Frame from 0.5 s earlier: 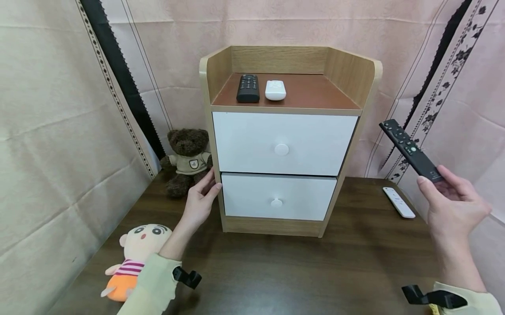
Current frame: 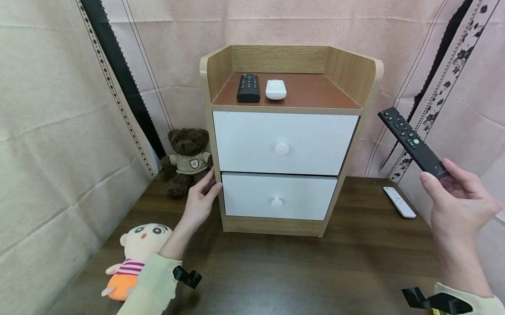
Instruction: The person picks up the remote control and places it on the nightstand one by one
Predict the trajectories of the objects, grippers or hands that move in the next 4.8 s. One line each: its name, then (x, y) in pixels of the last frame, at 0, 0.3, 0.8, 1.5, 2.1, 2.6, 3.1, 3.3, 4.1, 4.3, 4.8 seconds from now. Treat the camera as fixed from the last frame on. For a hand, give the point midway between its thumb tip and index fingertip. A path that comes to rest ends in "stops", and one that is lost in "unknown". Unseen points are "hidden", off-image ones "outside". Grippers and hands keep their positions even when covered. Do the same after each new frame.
slim black remote with green button: (413, 143) (415, 140) (415, 131) (374, 114) (337, 85) (322, 70) (310, 71) (307, 75) (303, 86) stops
right hand: (432, 168) (435, 167) (434, 161) (396, 144) (356, 108) (333, 90) (314, 79) (310, 82) (306, 90) (304, 91) (298, 94)

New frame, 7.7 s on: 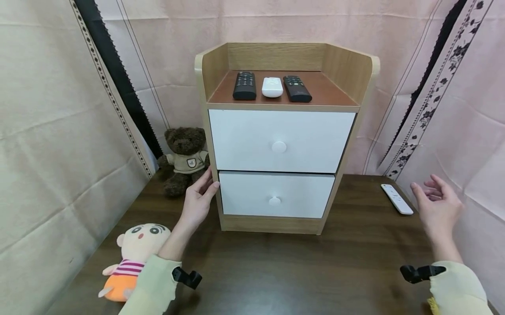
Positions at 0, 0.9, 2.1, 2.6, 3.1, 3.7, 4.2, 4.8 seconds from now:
right hand: (421, 179) (412, 199) (410, 209) (407, 209) (404, 208) (406, 208) (408, 208) (410, 203)

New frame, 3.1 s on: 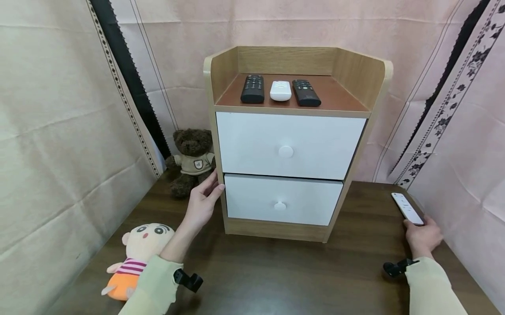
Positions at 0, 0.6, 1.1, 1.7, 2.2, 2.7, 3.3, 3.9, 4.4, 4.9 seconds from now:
slim white remote with red button: (407, 209) (409, 210) (412, 209) (413, 202) (415, 193) (415, 184) (423, 173) (417, 164) (420, 155) (430, 142)
right hand: (417, 218) (418, 218) (421, 218) (423, 213) (424, 204) (428, 198) (438, 190) (434, 183) (440, 177) (451, 168)

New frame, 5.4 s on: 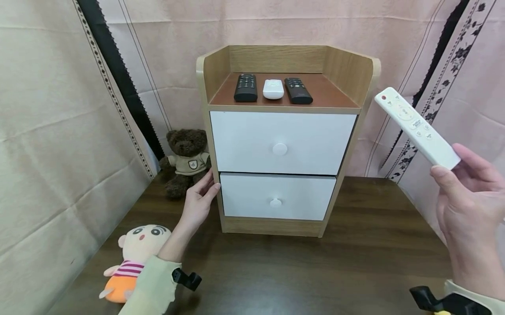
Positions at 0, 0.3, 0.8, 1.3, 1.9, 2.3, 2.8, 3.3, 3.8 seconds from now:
slim white remote with red button: (417, 128) (396, 124) (365, 109) (349, 93) (330, 82) (327, 79) (327, 90) stops
right hand: (437, 156) (420, 151) (389, 137) (364, 116) (339, 97) (332, 91) (329, 91) (327, 91) (324, 91)

